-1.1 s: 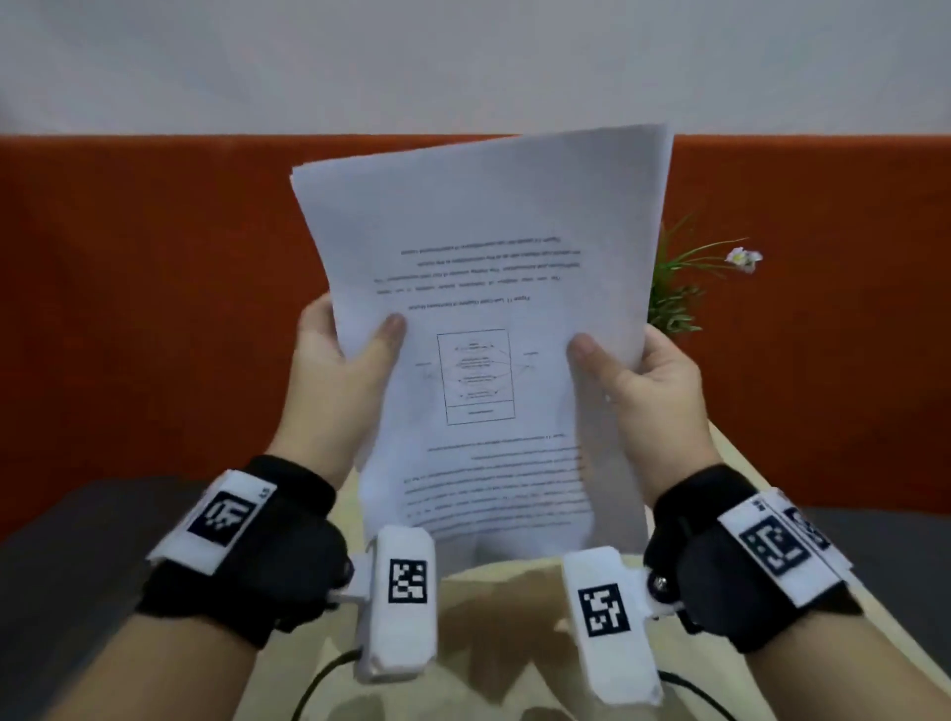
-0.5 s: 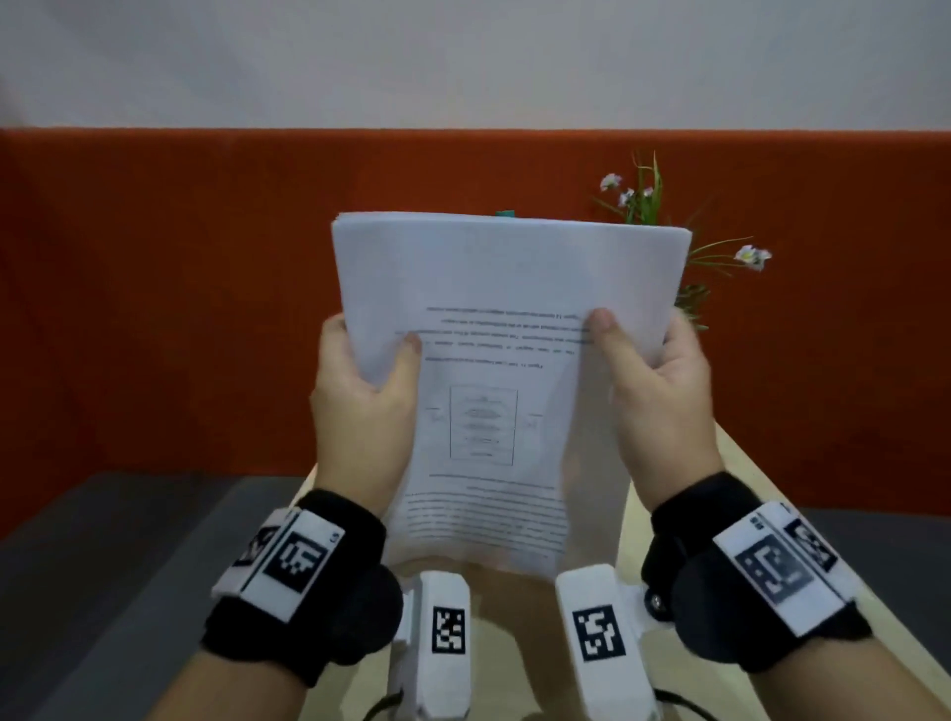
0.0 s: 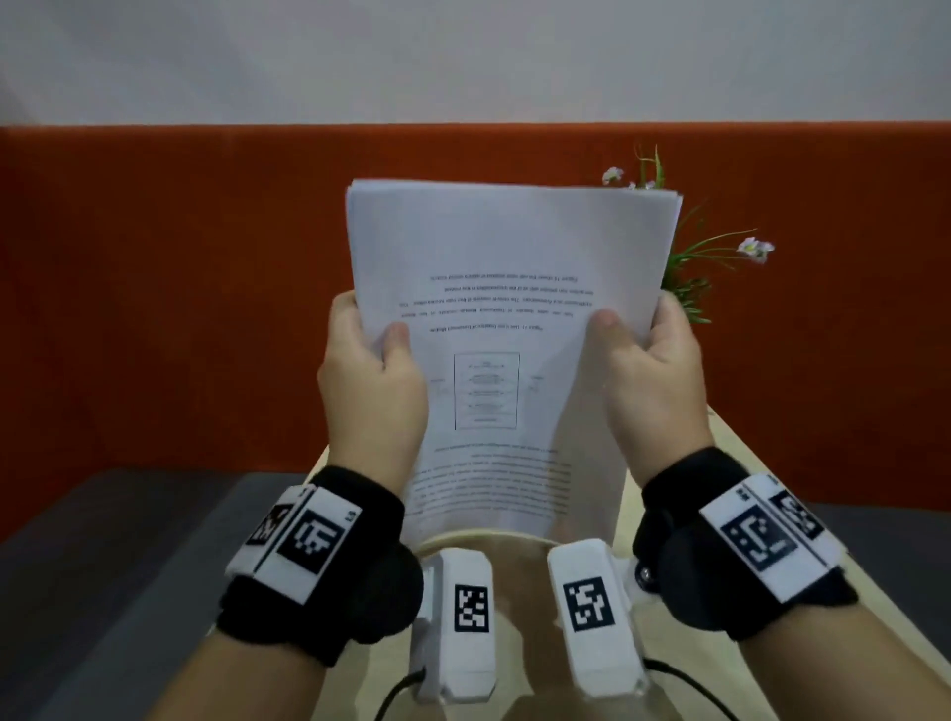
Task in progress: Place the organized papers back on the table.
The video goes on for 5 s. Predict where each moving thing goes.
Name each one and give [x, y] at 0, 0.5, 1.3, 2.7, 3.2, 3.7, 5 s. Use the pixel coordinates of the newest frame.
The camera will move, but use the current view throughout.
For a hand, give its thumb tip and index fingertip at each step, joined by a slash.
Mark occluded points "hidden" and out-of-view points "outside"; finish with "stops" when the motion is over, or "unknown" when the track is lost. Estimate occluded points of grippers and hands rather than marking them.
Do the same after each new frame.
stack of printed white papers: [502, 369] [498, 397] [506, 390] [492, 383] [494, 382] [492, 387] [710, 610]
left hand: [400, 321]/[398, 294] [410, 350]/[405, 339] [403, 385]/[409, 370] [408, 321]/[380, 293] [403, 340]/[400, 320] [410, 393]/[406, 365] [650, 609]/[613, 520]
right hand: [599, 302]/[602, 290] [598, 347]/[584, 336] [608, 354]/[586, 344] [594, 302]/[599, 297] [598, 319]/[591, 316] [587, 383]/[573, 372] [821, 607]/[846, 597]

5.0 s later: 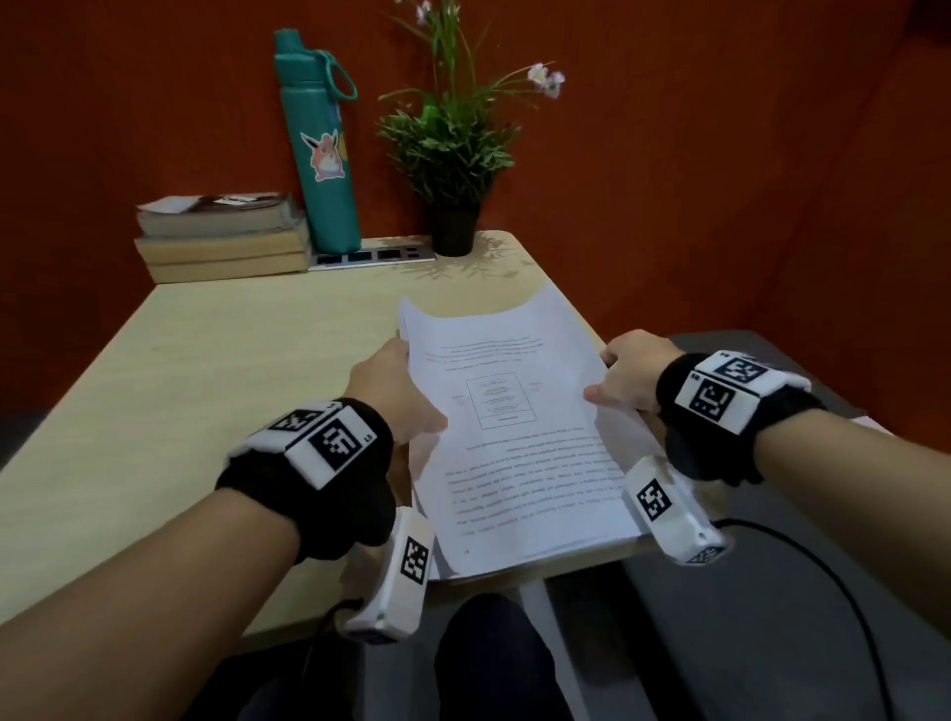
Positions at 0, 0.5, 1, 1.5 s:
left hand: [442, 415]/[416, 353] [443, 414]/[397, 390] [493, 480]/[503, 398] [491, 493]/[513, 431]
right hand: [579, 387]/[603, 379] [583, 366]/[586, 338] [520, 448]/[538, 409] [483, 475]/[487, 412]

